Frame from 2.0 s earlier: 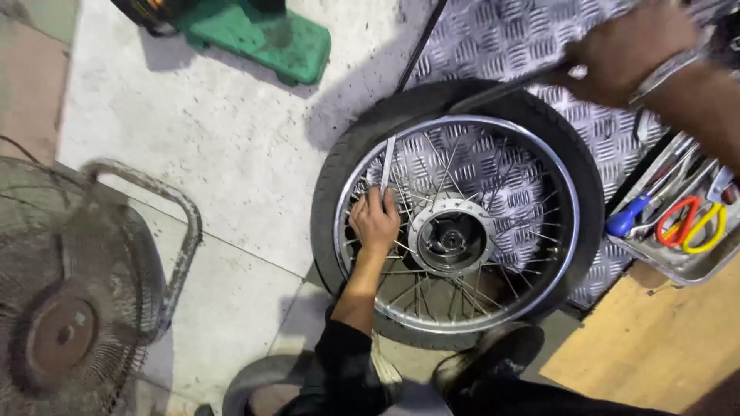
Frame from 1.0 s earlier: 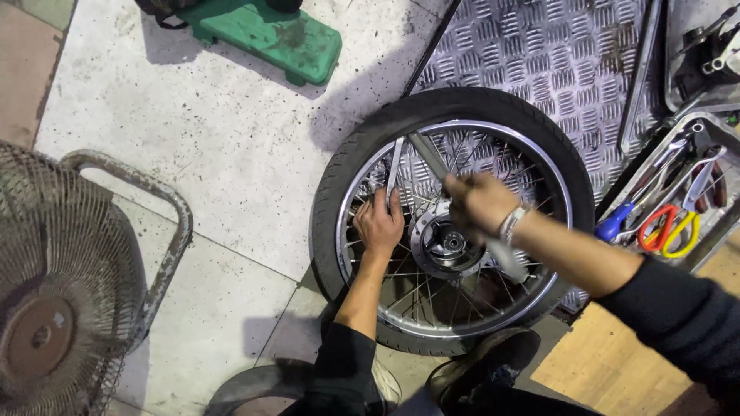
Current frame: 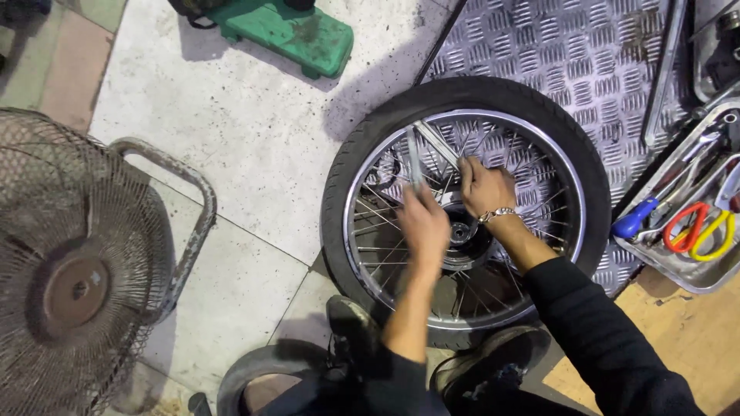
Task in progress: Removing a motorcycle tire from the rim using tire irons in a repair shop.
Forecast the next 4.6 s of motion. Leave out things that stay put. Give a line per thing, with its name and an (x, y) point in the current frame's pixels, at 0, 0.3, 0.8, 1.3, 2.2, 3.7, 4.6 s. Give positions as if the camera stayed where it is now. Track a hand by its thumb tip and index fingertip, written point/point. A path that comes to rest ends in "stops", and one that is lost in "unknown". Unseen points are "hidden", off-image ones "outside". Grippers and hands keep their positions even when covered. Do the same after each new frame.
slim flat steel tire iron: (415, 168) (396, 155) (331, 126) (345, 118) (343, 125) (316, 192) (320, 154)
left hand: (427, 187)/(421, 188) (403, 181)/(396, 181) (333, 124)/(303, 133) (346, 112)/(324, 112) (345, 122)/(324, 128) (310, 205)/(303, 196) (322, 153)/(304, 164)
right hand: (458, 162)/(465, 174) (458, 160)/(462, 169) (454, 159)/(465, 180) (458, 168)/(465, 190) (458, 170)/(464, 191) (455, 159)/(459, 175) (457, 164)/(465, 185)

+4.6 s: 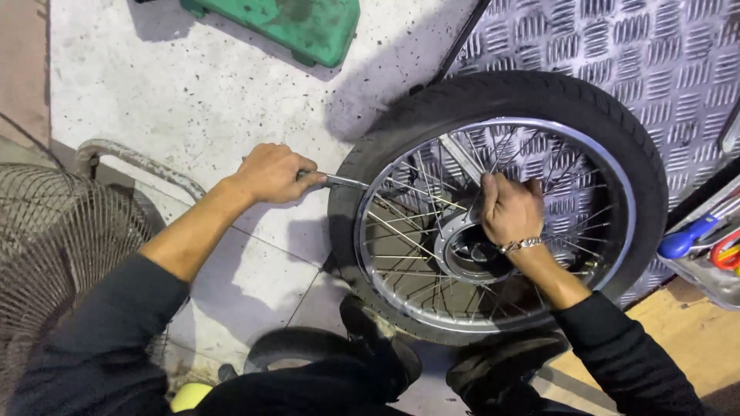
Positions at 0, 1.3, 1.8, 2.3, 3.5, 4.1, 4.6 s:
slim flat steel tire iron: (321, 178) (311, 167) (304, 174) (318, 161) (345, 216) (375, 223) (305, 266)
left hand: (324, 179)/(304, 189) (346, 178)/(318, 168) (333, 187)/(305, 188) (335, 180)/(309, 180) (342, 216)/(342, 240) (390, 232)/(369, 226) (304, 281)/(294, 271)
right hand: (485, 180)/(492, 198) (487, 178)/(488, 191) (487, 178)/(492, 197) (490, 185)/(492, 209) (481, 178)/(484, 196) (486, 174)/(485, 186) (484, 170)/(486, 179)

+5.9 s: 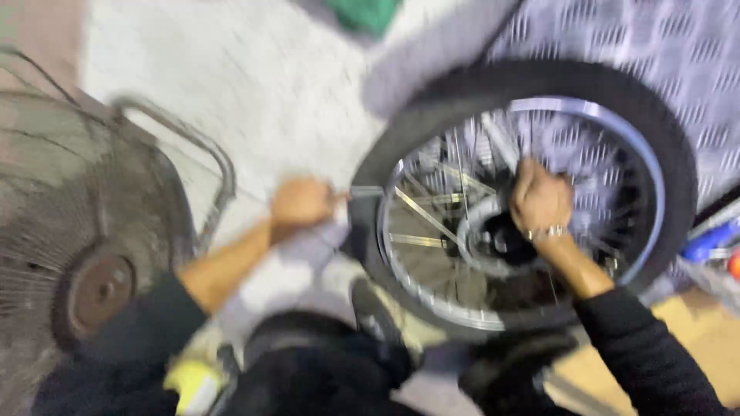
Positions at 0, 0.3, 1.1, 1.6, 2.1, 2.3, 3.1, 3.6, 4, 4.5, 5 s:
slim flat steel tire iron: (338, 195) (332, 219) (380, 238) (341, 258) (334, 236) (333, 235) (433, 244) (376, 266) (386, 275) (355, 297) (356, 291)
left hand: (337, 205)/(325, 207) (349, 222)/(322, 246) (388, 263)/(377, 242) (335, 266)/(332, 269) (341, 233)/(326, 253) (345, 233)/(336, 240) (464, 270)/(459, 277) (368, 297)/(366, 279) (391, 284)/(362, 270) (357, 303)/(341, 299) (353, 302)/(342, 302)
right hand: (525, 163)/(524, 185) (526, 162)/(522, 180) (522, 160)/(520, 167) (531, 156)/(526, 175) (533, 157)/(527, 178) (531, 157)/(527, 184) (529, 154)/(528, 175) (528, 151)/(519, 175) (529, 156)/(522, 177) (523, 141)/(517, 173) (522, 162)/(515, 189)

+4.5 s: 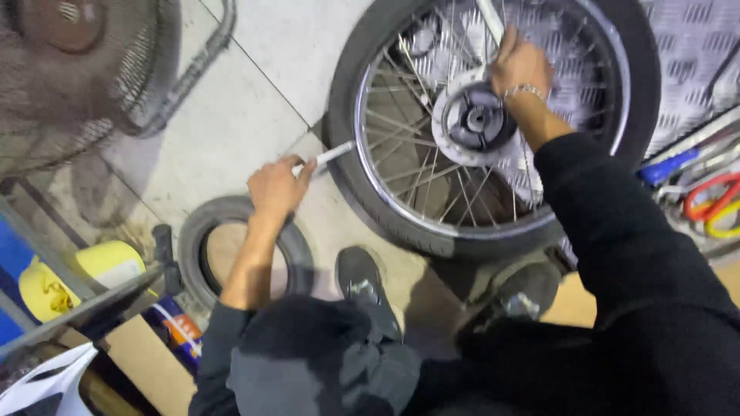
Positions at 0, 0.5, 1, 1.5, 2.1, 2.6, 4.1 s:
slim flat steel tire iron: (314, 162) (318, 161) (313, 141) (316, 144) (357, 153) (355, 192) (341, 189)
long wide steel tire iron: (501, 35) (497, 46) (506, 53) (520, 73) (505, 48) (509, 52) (520, 48)
left hand: (315, 160)/(300, 165) (311, 164)/(300, 174) (308, 137)/(299, 153) (317, 141)/(315, 146) (378, 177)/(379, 168) (367, 242)/(368, 208) (343, 203)/(349, 175)
right hand: (509, 25)/(499, 68) (505, 37)/(494, 71) (514, 37)/(512, 89) (520, 79)/(527, 80) (515, 35)/(505, 80) (517, 38)/(509, 78) (524, 68)/(521, 77)

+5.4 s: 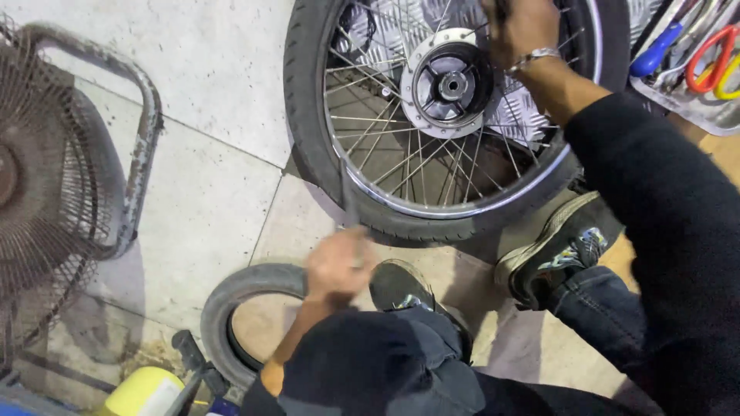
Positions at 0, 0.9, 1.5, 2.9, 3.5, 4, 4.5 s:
slim flat steel tire iron: (350, 214) (390, 252) (385, 250) (361, 171) (321, 165) (548, 198) (592, 158)
long wide steel tire iron: (499, 12) (430, 184) (418, 204) (611, 177) (607, 170) (641, 177) (641, 177)
left hand: (362, 249)/(362, 229) (388, 266)/(383, 271) (386, 265)/(383, 272) (346, 138)/(348, 156) (295, 140)/(309, 156) (491, 238)/(491, 218) (413, 239)/(412, 211)
right hand: outside/(510, 11) (428, 189)/(435, 185) (420, 231)/(422, 199) (597, 157)/(617, 145) (587, 161)/(604, 144) (534, 171)/(504, 181) (583, 151)/(575, 166)

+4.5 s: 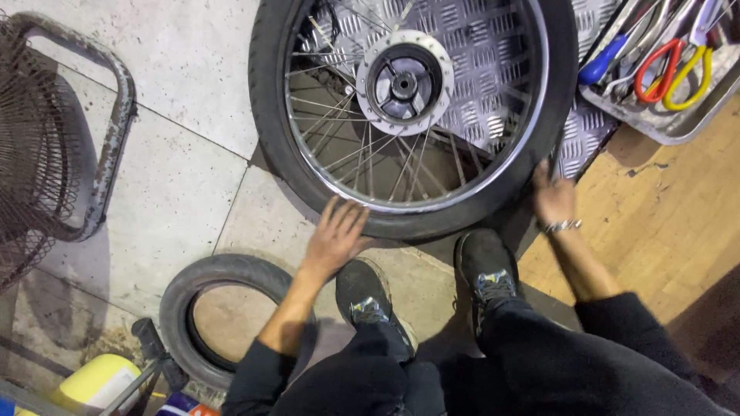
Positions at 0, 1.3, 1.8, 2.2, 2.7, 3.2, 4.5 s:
slim flat steel tire iron: (554, 168) (510, 209) (516, 198) (486, 136) (600, 167) (577, 173) (501, 162)
left hand: (374, 236)/(372, 208) (474, 217)/(451, 183) (470, 221)/(450, 183) (478, 221)/(452, 176) (452, 219)/(446, 185) (543, 163)/(503, 143) (488, 194)/(475, 169)
right hand: (545, 160)/(539, 175) (507, 212)/(513, 211) (504, 204)/(515, 203) (459, 66)/(484, 104) (652, 154)/(617, 166) (605, 169)/(593, 170) (466, 186)/(463, 169)

